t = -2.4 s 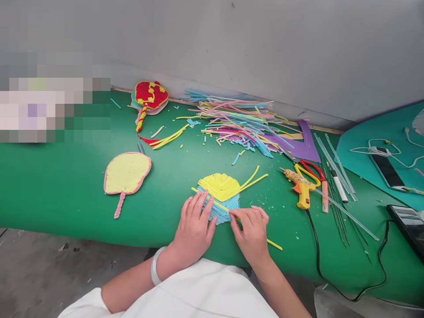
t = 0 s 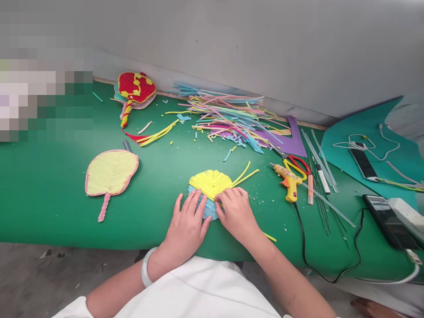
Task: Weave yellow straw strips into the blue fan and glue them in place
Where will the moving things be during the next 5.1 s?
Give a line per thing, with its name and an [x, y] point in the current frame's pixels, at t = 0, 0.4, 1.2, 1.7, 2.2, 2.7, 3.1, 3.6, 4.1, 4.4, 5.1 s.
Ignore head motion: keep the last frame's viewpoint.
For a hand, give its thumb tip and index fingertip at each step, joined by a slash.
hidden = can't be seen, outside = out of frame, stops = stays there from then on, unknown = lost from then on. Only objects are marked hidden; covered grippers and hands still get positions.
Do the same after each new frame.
long yellow pipe-cleaner strip: [231, 210] [230, 204] [224, 195] stops
left hand: [208, 214]/[207, 197] [208, 215]/[207, 197] [209, 214]/[208, 197] [209, 214]/[208, 197] [210, 214]/[214, 200] stops
right hand: [218, 200]/[216, 203] [219, 197]/[217, 200] [218, 197]/[216, 201] [220, 195]/[219, 197] [238, 189]/[238, 191] [239, 184]/[238, 186] [233, 186]/[237, 185] [241, 178]/[241, 182] [233, 189]/[231, 190] [232, 188]/[230, 190] [229, 190]/[229, 191]

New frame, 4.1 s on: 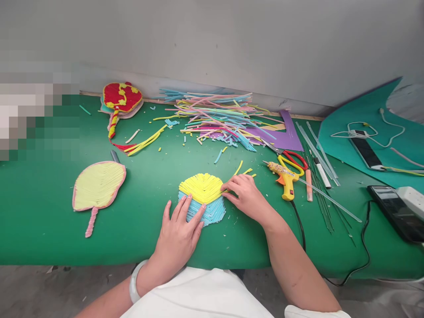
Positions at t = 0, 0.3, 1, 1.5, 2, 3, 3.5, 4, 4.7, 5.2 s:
long yellow pipe-cleaner strip: [217, 197] [216, 197] [215, 199] [216, 199] [217, 198] [219, 199] [216, 199] [217, 196] [212, 194] [227, 155]
left hand: [201, 221]/[207, 207] [200, 221]/[206, 206] [200, 221]/[204, 205] [199, 222]/[203, 204] [198, 220]/[193, 197] [174, 211]/[162, 190] [175, 212]/[166, 191] [177, 212]/[170, 192] [176, 212]/[171, 192] [178, 216]/[176, 197]
right hand: [223, 192]/[222, 193] [222, 192]/[221, 194] [220, 194]/[220, 195] [225, 184]/[229, 187] [245, 168]/[251, 178] [257, 160]/[253, 166] [232, 195]/[228, 194] [233, 196]/[226, 191] [236, 193]/[230, 191] [272, 160]/[278, 157]

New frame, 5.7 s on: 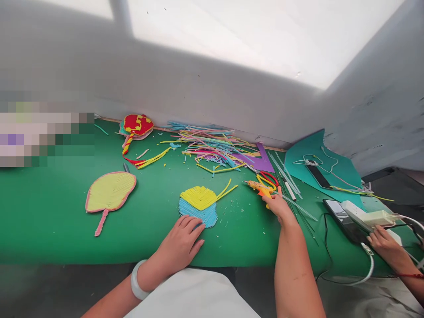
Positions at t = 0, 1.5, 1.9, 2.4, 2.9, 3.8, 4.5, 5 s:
yellow hot glue gun: [264, 191] [206, 207] [205, 208] [206, 210] [209, 213] [215, 219] [220, 225] [224, 229]
right hand: [261, 194]/[261, 193] [193, 206]/[196, 210] [193, 210]/[197, 213] [194, 212]/[196, 214] [197, 215]/[199, 216] [202, 219]/[205, 221] [208, 225]/[211, 225] [212, 229]/[214, 229]

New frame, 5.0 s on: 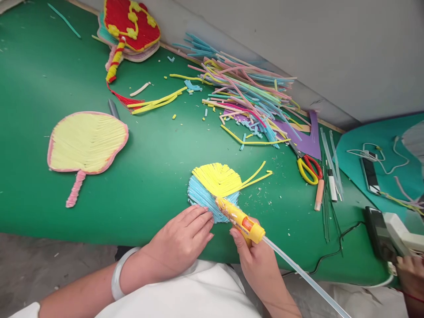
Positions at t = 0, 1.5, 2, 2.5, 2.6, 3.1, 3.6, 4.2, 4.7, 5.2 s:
yellow hot glue gun: [242, 222] [252, 226] [256, 224] [258, 221] [259, 221] [262, 218] [266, 216] stops
right hand: [232, 228]/[232, 221] [244, 231]/[240, 228] [250, 228]/[245, 231] [253, 226]/[247, 229] [254, 226]/[247, 229] [257, 222]/[251, 229] [261, 220]/[254, 228] [260, 218]/[254, 224] [263, 217]/[255, 223] [263, 219]/[254, 228]

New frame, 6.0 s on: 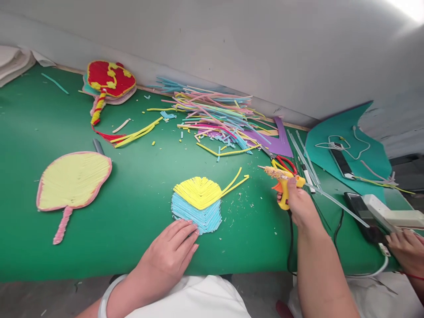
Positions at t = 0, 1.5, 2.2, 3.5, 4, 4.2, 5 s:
long yellow pipe-cleaner strip: [227, 154] [215, 204] [215, 211] [215, 211] [213, 209] [214, 209] [215, 203]
left hand: [194, 242]/[201, 235] [193, 245]/[199, 235] [185, 235]/[192, 224] [190, 232]/[195, 212] [190, 231]/[195, 214] [188, 230]/[199, 217] [191, 230]/[200, 214]

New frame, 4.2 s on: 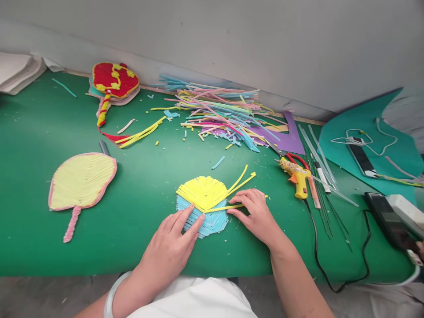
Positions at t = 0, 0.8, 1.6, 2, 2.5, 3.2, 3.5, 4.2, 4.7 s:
left hand: [192, 231]/[203, 218] [195, 231]/[204, 214] [195, 229]/[205, 214] [207, 236]/[208, 213] [205, 232]/[208, 213] [204, 232]/[208, 212] [204, 233]/[205, 210] [174, 194]/[180, 190] [179, 191]/[183, 190]
right hand: [229, 209]/[231, 203] [233, 194]/[232, 196] [228, 195]/[232, 193] [228, 195]/[231, 192] [235, 193]/[232, 193] [227, 197]/[224, 198] stops

